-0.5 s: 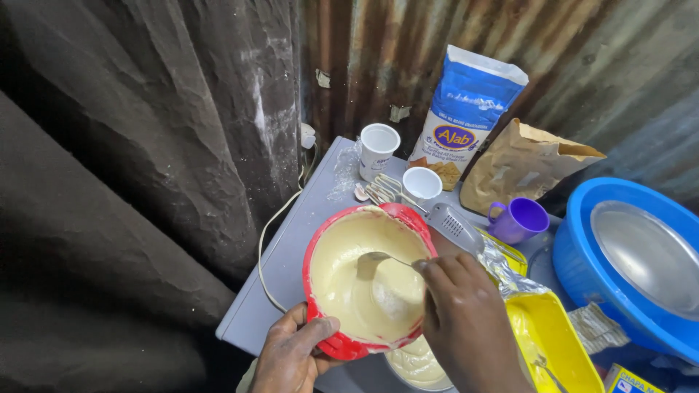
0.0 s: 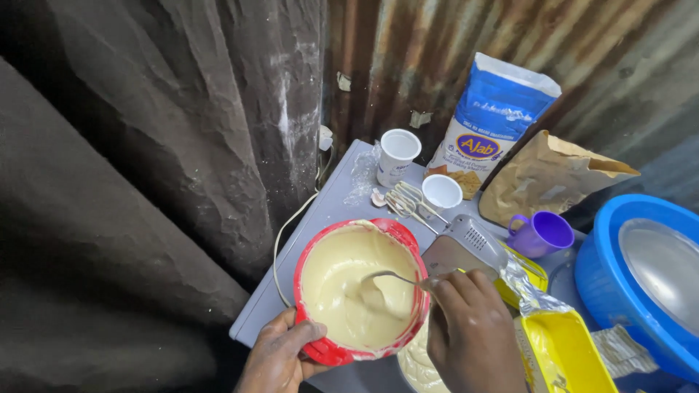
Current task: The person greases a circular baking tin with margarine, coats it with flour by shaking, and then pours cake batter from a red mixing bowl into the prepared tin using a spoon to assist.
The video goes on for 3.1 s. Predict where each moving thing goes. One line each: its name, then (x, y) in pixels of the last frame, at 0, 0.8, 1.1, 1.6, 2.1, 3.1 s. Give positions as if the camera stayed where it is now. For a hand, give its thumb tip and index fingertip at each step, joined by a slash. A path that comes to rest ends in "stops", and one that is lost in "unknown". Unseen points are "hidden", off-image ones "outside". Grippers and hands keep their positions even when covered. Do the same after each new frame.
red mixing bowl: (360, 289) (338, 255) (343, 242) stops
metal spoon: (402, 279) (383, 267) (383, 257) (377, 260) stops
left hand: (324, 326)/(328, 308) (305, 280)/(308, 278) (306, 258)/(303, 259) (301, 271)/(284, 237) (323, 242)/(360, 236) outside
right hand: (436, 303)/(427, 293) (413, 302)/(395, 280) (407, 283)/(388, 266) (412, 274)/(424, 258) (590, 358)/(520, 308) outside

